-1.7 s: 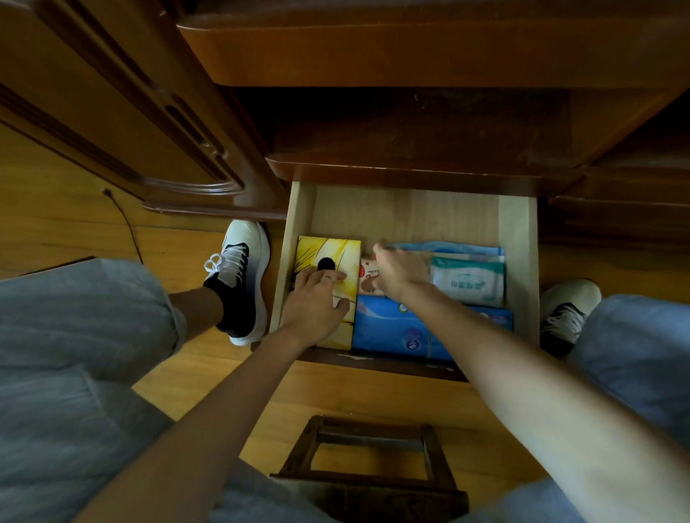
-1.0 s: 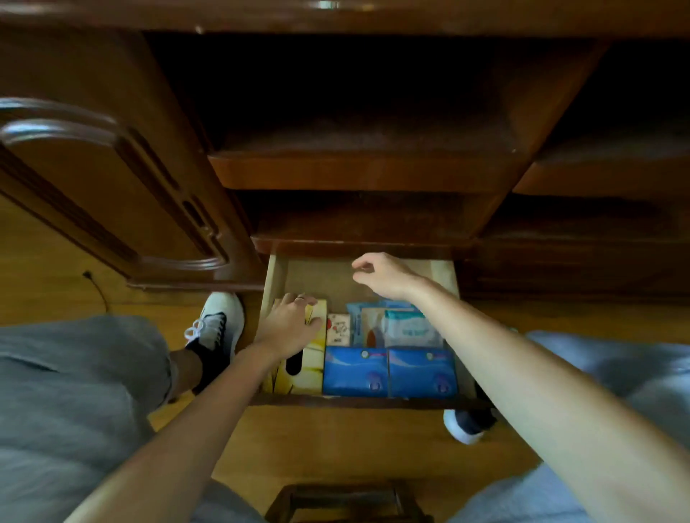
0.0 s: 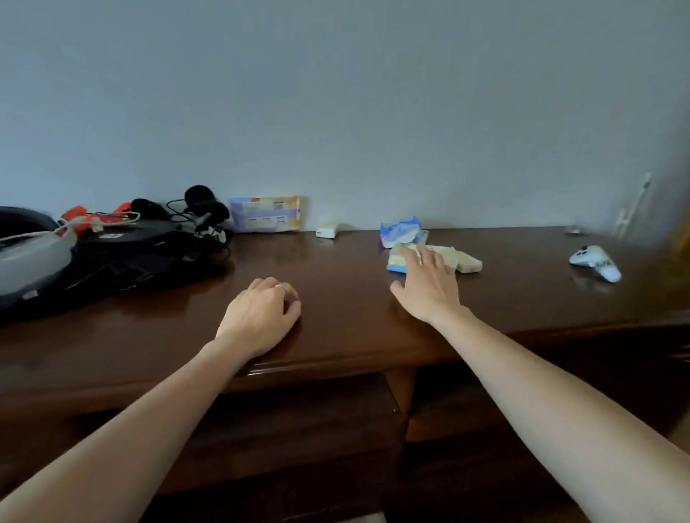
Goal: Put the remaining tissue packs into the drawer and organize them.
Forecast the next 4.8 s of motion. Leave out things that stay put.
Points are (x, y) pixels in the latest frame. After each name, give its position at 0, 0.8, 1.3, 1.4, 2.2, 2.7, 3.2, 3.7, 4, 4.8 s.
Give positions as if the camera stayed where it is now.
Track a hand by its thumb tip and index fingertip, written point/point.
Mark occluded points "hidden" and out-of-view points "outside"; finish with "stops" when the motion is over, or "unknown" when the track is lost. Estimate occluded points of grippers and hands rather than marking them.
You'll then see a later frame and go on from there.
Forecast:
pale yellow soft tissue pack: (420, 258) (328, 266) (326, 269) (326, 268) (319, 269) (300, 347) outside outside outside outside
blue and pink soft tissue pack: (400, 232) (399, 230) (395, 228) (394, 228) (375, 254) (404, 318) outside outside outside outside
left hand: (296, 301)/(295, 299) (348, 280)/(342, 261) (348, 283)/(339, 267) (346, 282)/(339, 267) (334, 278)/(327, 272) (300, 389)/(298, 356) outside outside outside outside
right hand: (398, 282)/(403, 258) (387, 250)/(402, 230) (388, 253)/(396, 230) (387, 250)/(390, 225) (368, 277)/(382, 277) (373, 372)/(383, 324) outside outside outside outside

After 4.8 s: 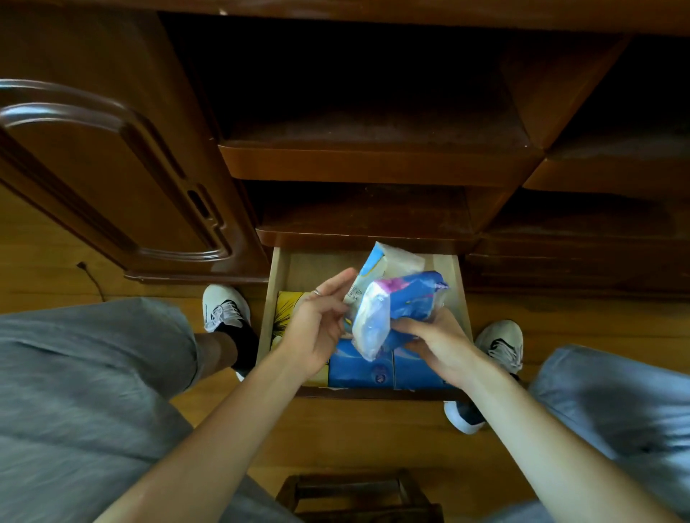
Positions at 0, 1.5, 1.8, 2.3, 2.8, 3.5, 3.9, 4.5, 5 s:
blue and pink soft tissue pack: (397, 310) (335, 272) (317, 269) (310, 271) (350, 272) (307, 271) stops
left hand: (349, 307)/(358, 275) (287, 293)/(275, 284) (289, 307)/(277, 285) (287, 310)/(279, 284) (288, 317)/(278, 293) (289, 312)/(283, 289) (289, 312)/(283, 289) (301, 284)/(290, 284) (298, 271)/(291, 255)
right hand: (384, 322)/(388, 298) (340, 281)/(339, 284) (327, 264)/(339, 267) (320, 267)/(330, 272) (360, 274)/(359, 274) (321, 272)/(331, 263) (312, 271)/(326, 269) (328, 264)/(331, 257) (354, 263)/(353, 256)

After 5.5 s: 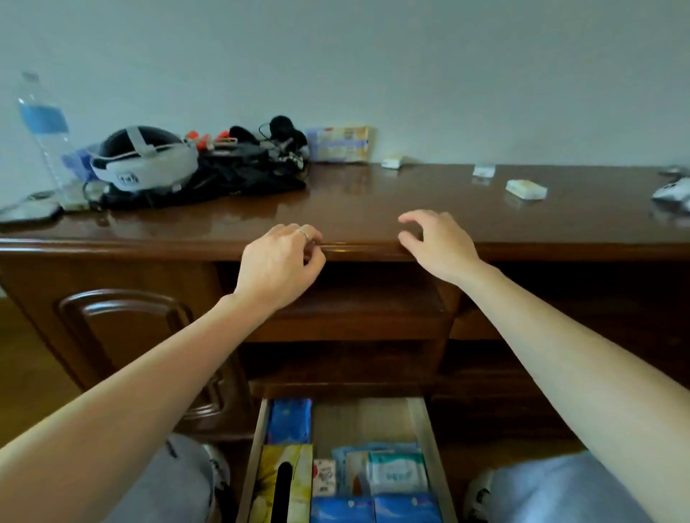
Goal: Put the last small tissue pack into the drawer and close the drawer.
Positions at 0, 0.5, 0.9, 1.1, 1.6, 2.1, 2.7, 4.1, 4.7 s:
small cream pocket tissue pack: (392, 162) (392, 162) (392, 162) (402, 157) (407, 168) (381, 209) (321, 368) hidden hidden
small cream pocket tissue pack: (526, 190) (526, 190) (512, 174) (478, 147) (449, 173) (417, 206) (378, 373) (321, 437) (323, 439)
small white pocket tissue pack with red print: (484, 170) (484, 170) (484, 170) (474, 176) (445, 193) (405, 216) (360, 349) (277, 474) (282, 470)
left hand: (315, 245)/(319, 240) (379, 196)/(378, 190) (400, 171)/(397, 161) (406, 160)/(404, 144) (409, 174)/(409, 173) (386, 216)/(380, 203) (340, 365)/(318, 354) (278, 454)/(264, 443) (284, 451)/(272, 440)
right hand: (400, 230)/(395, 223) (456, 196)/(458, 184) (512, 183)/(528, 176) (476, 154)/(483, 145) (445, 177)/(450, 174) (403, 223)/(413, 191) (355, 343)/(371, 327) (328, 435)/(323, 425) (329, 442)/(326, 430)

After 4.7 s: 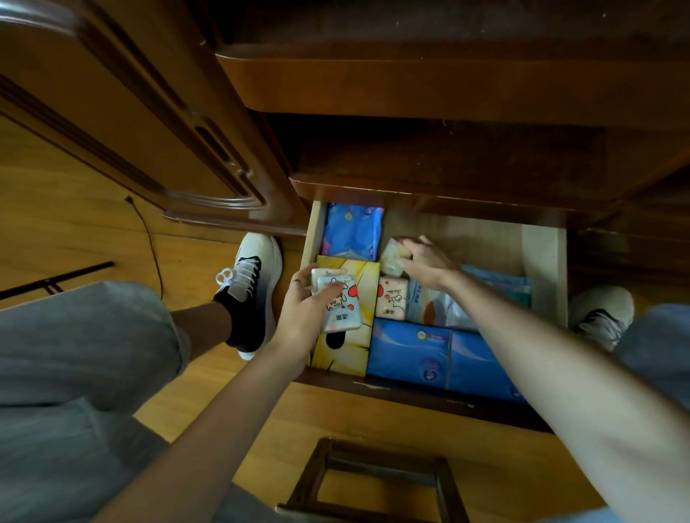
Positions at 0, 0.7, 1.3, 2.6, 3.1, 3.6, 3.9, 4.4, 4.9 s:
small cream pocket tissue pack: hidden hidden (338, 281) (394, 259) stops
small white pocket tissue pack with red print: (337, 299) (345, 295) (409, 249) hidden hidden hidden hidden hidden hidden
left hand: (339, 283)/(323, 267) (351, 281)/(328, 264) (329, 264)/(325, 260) (346, 279)/(344, 264) (366, 314)/(360, 280) outside unknown
right hand: (401, 261)/(398, 244) (407, 238)/(404, 225) (418, 237)/(414, 229) (391, 254)/(393, 243) (397, 238)/(405, 216) unknown

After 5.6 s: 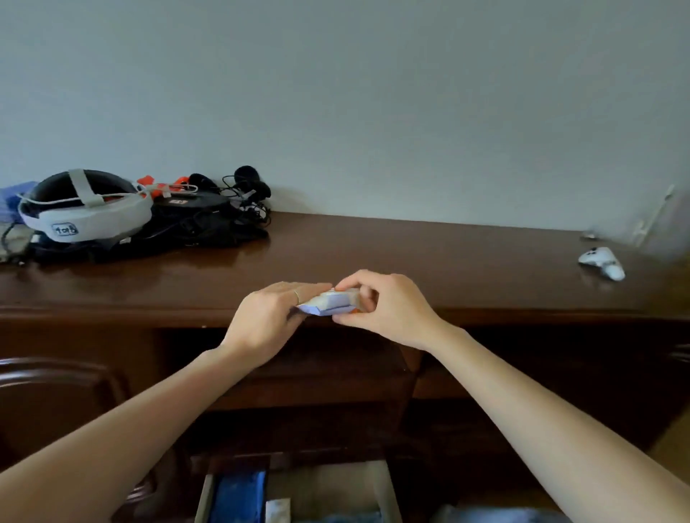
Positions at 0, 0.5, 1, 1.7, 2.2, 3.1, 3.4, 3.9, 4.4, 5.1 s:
wooden drawer: (299, 501) (299, 501) (299, 501) (299, 501) (299, 501) (299, 501) (299, 501) (299, 501) (299, 501) outside
purple and orange wet wipes pack: (332, 302) (310, 471) (270, 504) (302, 512) outside (368, 519) stops
teal and white wet wipes pack: outside outside outside (390, 502) outside (369, 520) (337, 515) outside outside outside
left hand: (306, 305)/(322, 286) (261, 478)/(290, 425) outside/(251, 499) (293, 520)/(283, 511) outside/(333, 522) (348, 510)/(345, 510) (312, 518)/(310, 505) outside/(350, 512) outside outside
right hand: (336, 315)/(337, 290) (336, 456)/(330, 450) (324, 494)/(331, 503) (381, 488)/(380, 470) (411, 522)/(412, 508) (371, 506)/(375, 485) (386, 516)/(390, 482) outside/(388, 506) outside/(387, 516) outside

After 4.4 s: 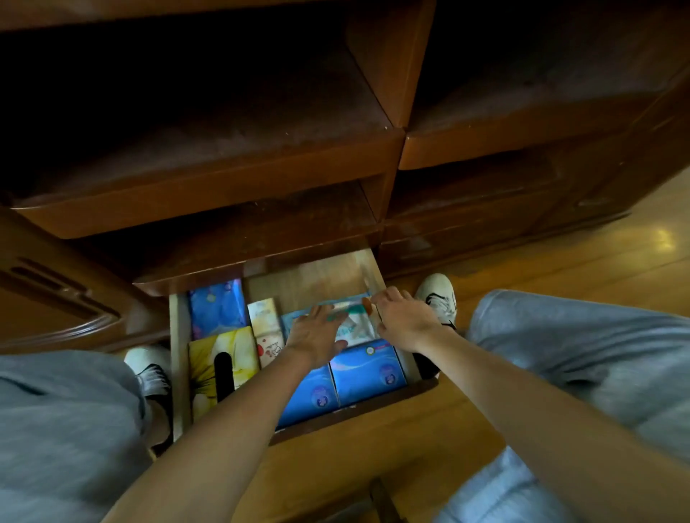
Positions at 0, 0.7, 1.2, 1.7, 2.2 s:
wooden drawer: (289, 347) (289, 345) (281, 308) (278, 283) (277, 281)
teal and white wet wipes pack: (348, 325) (334, 342) (334, 342) hidden hidden
left hand: (345, 339)/(344, 309) (248, 455)/(254, 430) (236, 387)/(239, 370) (226, 326)/(216, 333) (228, 299)/(214, 290)
right hand: (378, 323)/(374, 296) (357, 418)/(360, 403) (335, 358)/(336, 349) (327, 297)/(333, 315) (318, 286)/(331, 267)

